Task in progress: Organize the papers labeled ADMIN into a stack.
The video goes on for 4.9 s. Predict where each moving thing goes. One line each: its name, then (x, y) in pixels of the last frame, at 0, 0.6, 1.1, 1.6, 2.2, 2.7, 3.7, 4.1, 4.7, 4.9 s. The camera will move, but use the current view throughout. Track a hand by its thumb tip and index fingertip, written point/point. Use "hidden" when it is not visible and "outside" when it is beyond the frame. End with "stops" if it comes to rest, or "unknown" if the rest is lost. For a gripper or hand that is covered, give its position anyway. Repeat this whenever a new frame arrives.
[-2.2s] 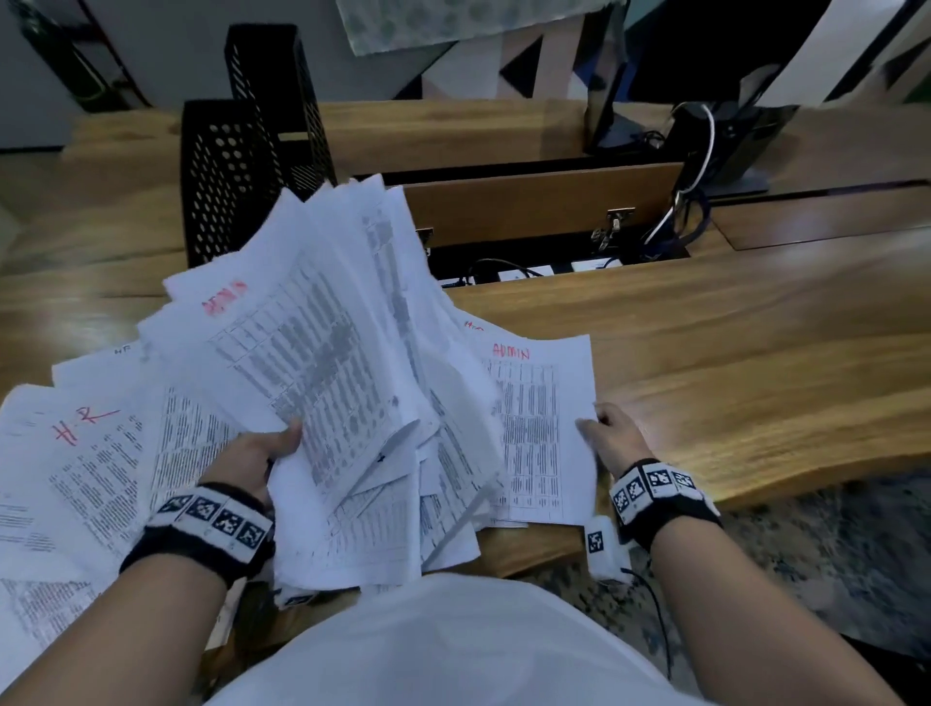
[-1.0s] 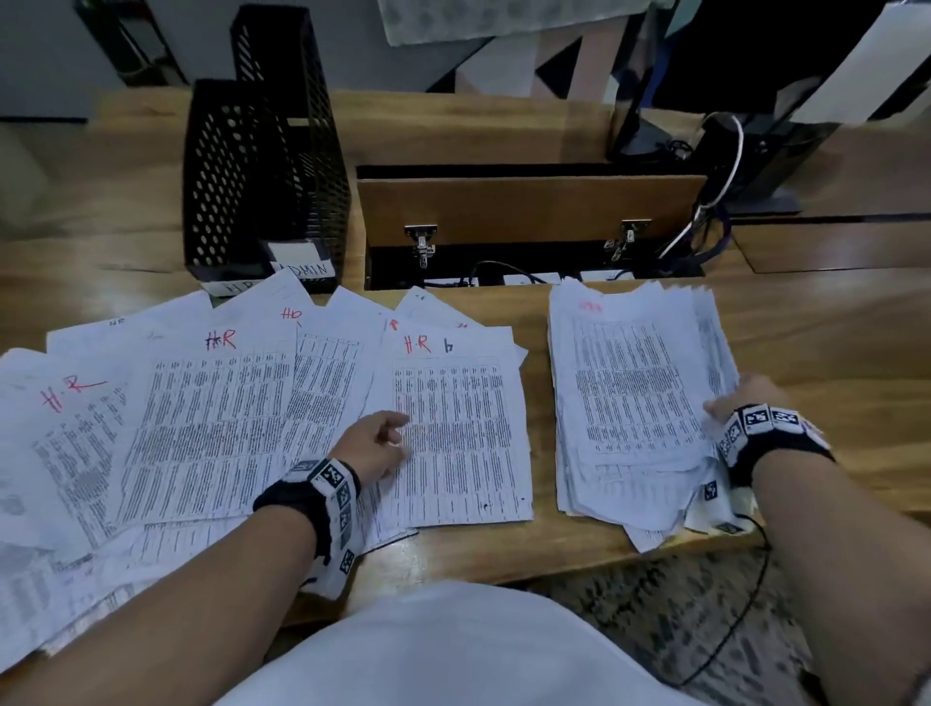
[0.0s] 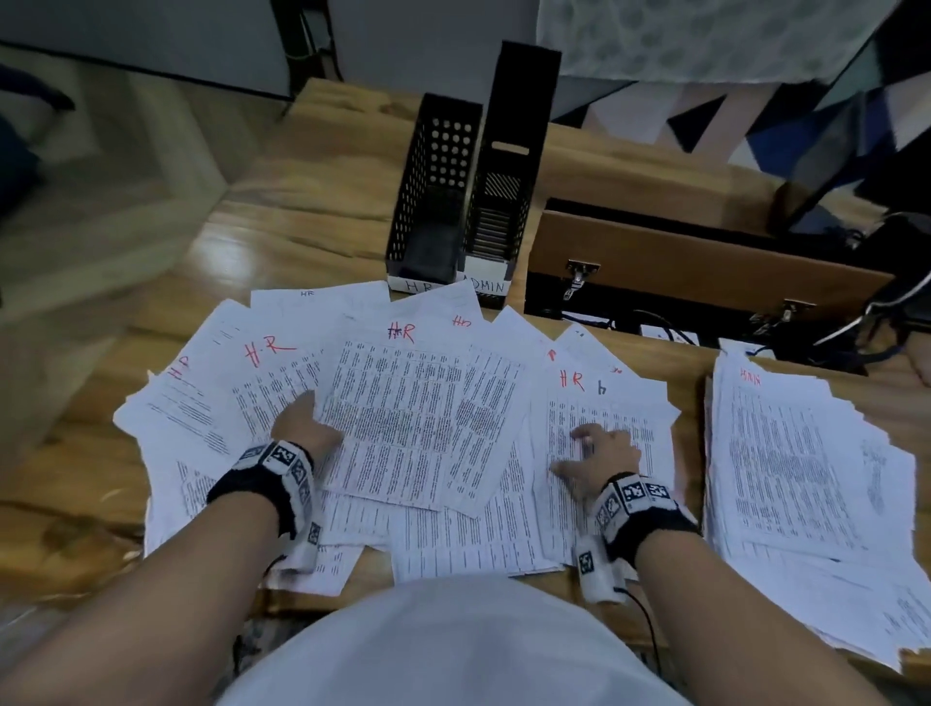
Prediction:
pile of HR papers: (400, 422) (427, 425) (405, 430) (417, 437) (424, 462) (431, 451) (431, 458) (292, 402) (297, 424) (319, 409)
left hand: (340, 434)/(326, 408) (448, 421)/(453, 404) (324, 417)/(289, 353) (350, 402)/(344, 397) (373, 436)/(344, 447) (395, 460)/(359, 458) (413, 439)/(363, 393) (226, 407)/(211, 401) (197, 401)/(203, 419) (225, 382)/(232, 398)
right hand: (551, 467)/(578, 439) (635, 483)/(670, 476) (637, 460)/(670, 461) (661, 431)/(667, 426) (650, 338)/(648, 330) (500, 430)/(507, 427) (516, 424)/(514, 431) (482, 424)/(521, 419) (537, 417)/(532, 425) (503, 396)/(492, 400)

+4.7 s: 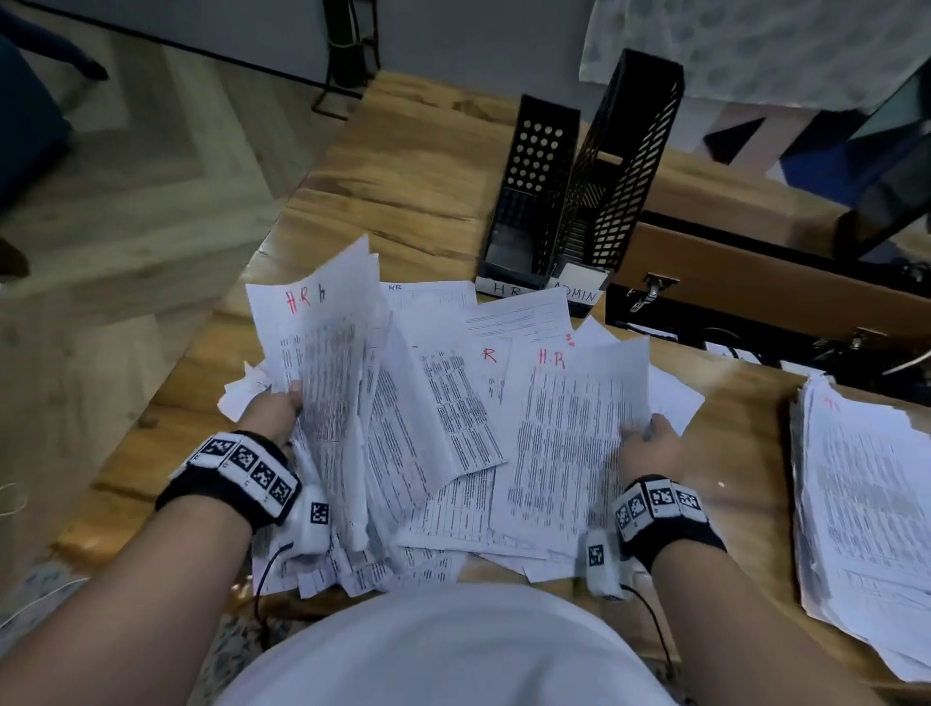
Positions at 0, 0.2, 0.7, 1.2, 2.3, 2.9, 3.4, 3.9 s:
pile of HR papers: (386, 422) (407, 408) (449, 439) (454, 431) (480, 444) (489, 425) (520, 441) (530, 423)
left hand: (295, 392)/(294, 411) (325, 375)/(323, 391) (392, 383)/(401, 397) (400, 379)/(400, 372) (310, 335)/(313, 347) (431, 370)/(430, 380) (417, 400)/(396, 382) (496, 434)/(471, 413)
right hand: (639, 432)/(636, 440) (606, 408)/(596, 412) (522, 409)/(519, 398) (503, 392)/(512, 407) (565, 454)/(582, 472) (579, 392)/(559, 410) (587, 462)/(593, 456) (558, 451)/(574, 433)

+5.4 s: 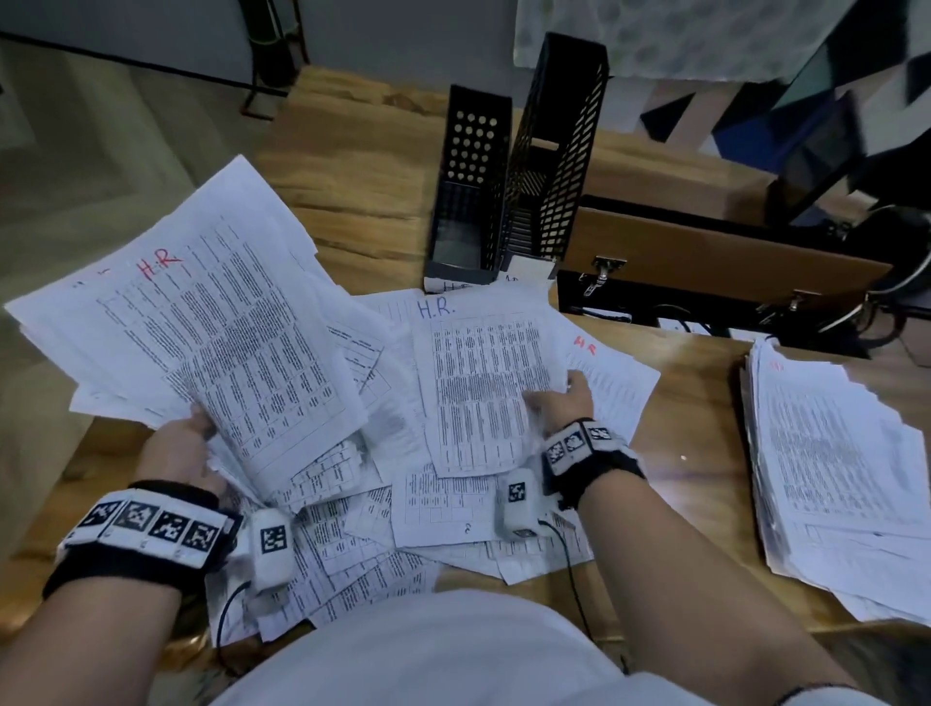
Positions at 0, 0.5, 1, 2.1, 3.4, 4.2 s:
pile of HR papers: (255, 349) (303, 356) (283, 362) (303, 390) (307, 388) (626, 300)
left hand: (231, 470)/(219, 449) (262, 396)/(271, 410) (242, 404)/(251, 411) (275, 437)/(303, 443) (269, 444)/(279, 441) (327, 438)/(320, 429)

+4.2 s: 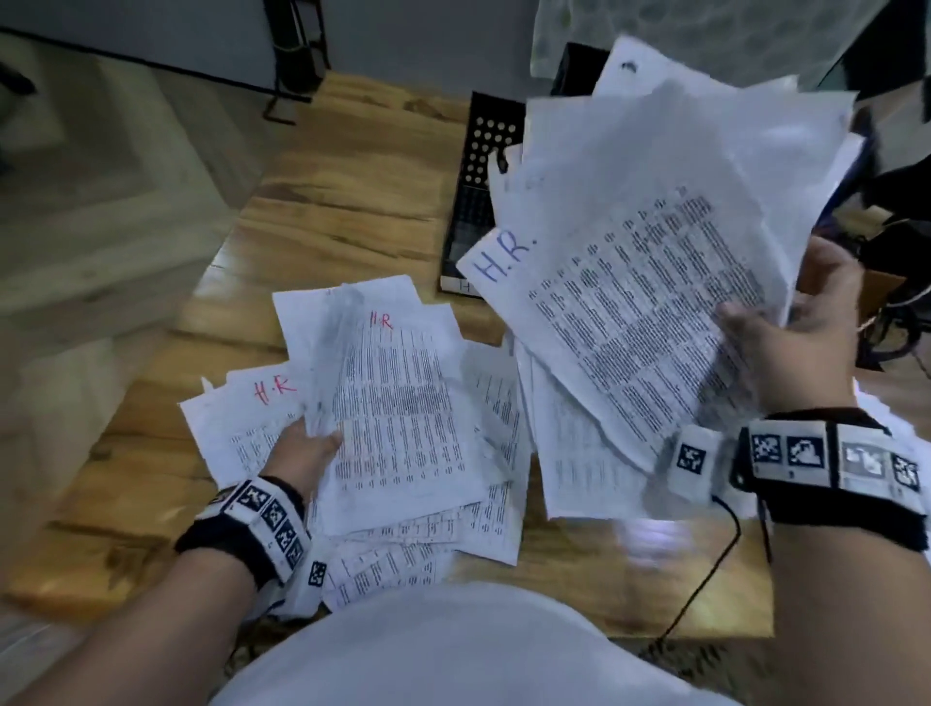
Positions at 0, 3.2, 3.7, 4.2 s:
pile of HR papers: (640, 298) (201, 434) (235, 414) (379, 404)
right hand: (729, 308)/(798, 249) (424, 450)/(409, 446) (390, 425)/(410, 417) (480, 407)/(489, 414)

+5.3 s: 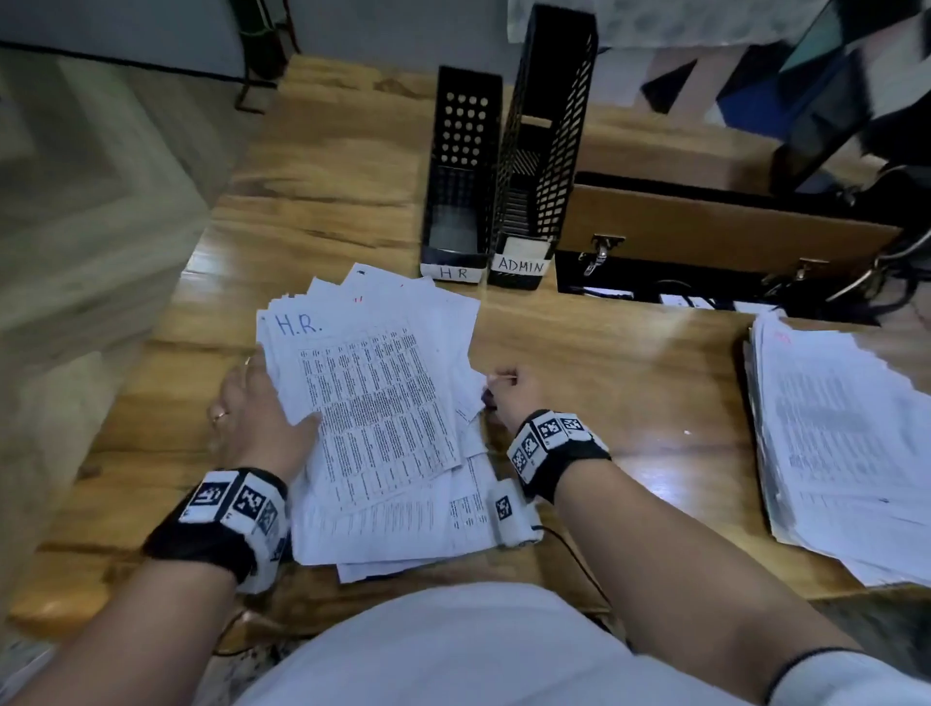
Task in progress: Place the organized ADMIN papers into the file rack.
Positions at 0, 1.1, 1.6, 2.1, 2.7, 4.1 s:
stack of ADMIN papers: (844, 444) (839, 439) (733, 426) (692, 429) (689, 434) (909, 324)
pile of HR papers: (381, 422) (476, 432) stops
left hand: (321, 415)/(260, 358) (712, 446)/(687, 432) (636, 434)/(617, 425) (561, 439)/(542, 417) (576, 443)/(554, 416) (753, 347)/(699, 303)
right hand: (493, 379)/(493, 377) (833, 462)/(872, 457) (738, 415)/(737, 416) (717, 406)/(722, 422) (697, 406)/(715, 410) (804, 356)/(812, 324)

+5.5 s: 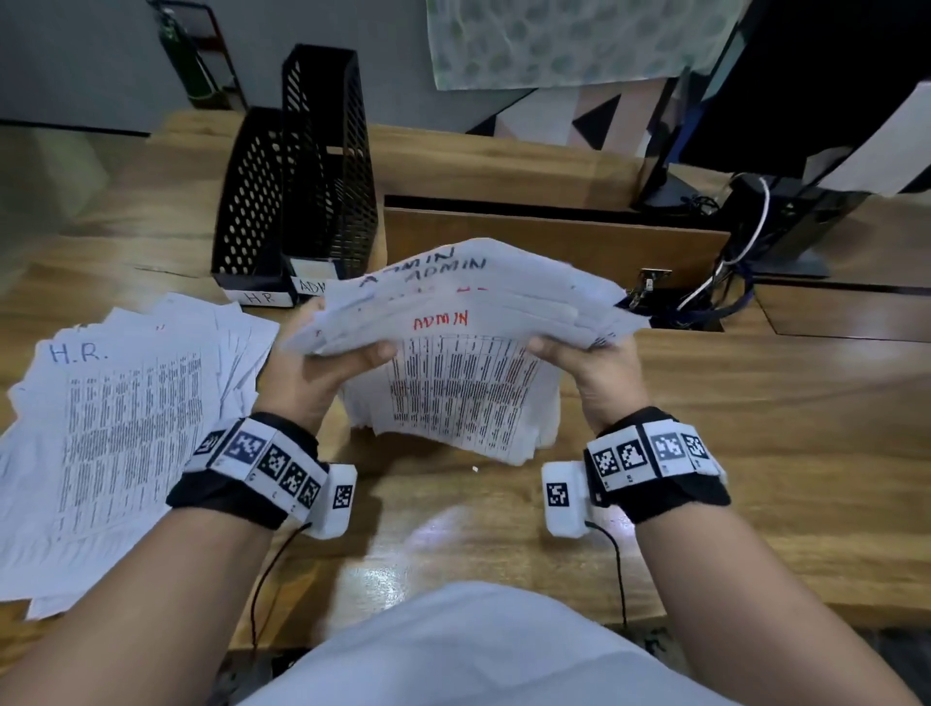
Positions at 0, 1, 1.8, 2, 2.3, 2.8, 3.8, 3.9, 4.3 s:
stack of ADMIN papers: (463, 349) (464, 355) (454, 358) (459, 358) (452, 342) (443, 357) (421, 483) (420, 492) (400, 492)
few sheets marked ADMIN and IT: hidden hidden hidden hidden hidden (440, 258) (568, 171) (564, 197) (426, 447)
left hand: (398, 348)/(378, 292) (408, 370)/(391, 317) (406, 363)/(392, 303) (416, 374)/(399, 318) (399, 338)/(379, 296) (402, 365)/(384, 308) (360, 442)/(351, 450) (357, 456)/(349, 461) (337, 422)/(335, 447)
right hand: (530, 347)/(552, 299) (502, 388)/(524, 348) (508, 360)/(528, 314) (501, 358)/(527, 320) (511, 326)/(551, 281) (546, 248)/(541, 247) (704, 151)/(715, 181) (691, 168)/(702, 200) (469, 388)/(479, 370)

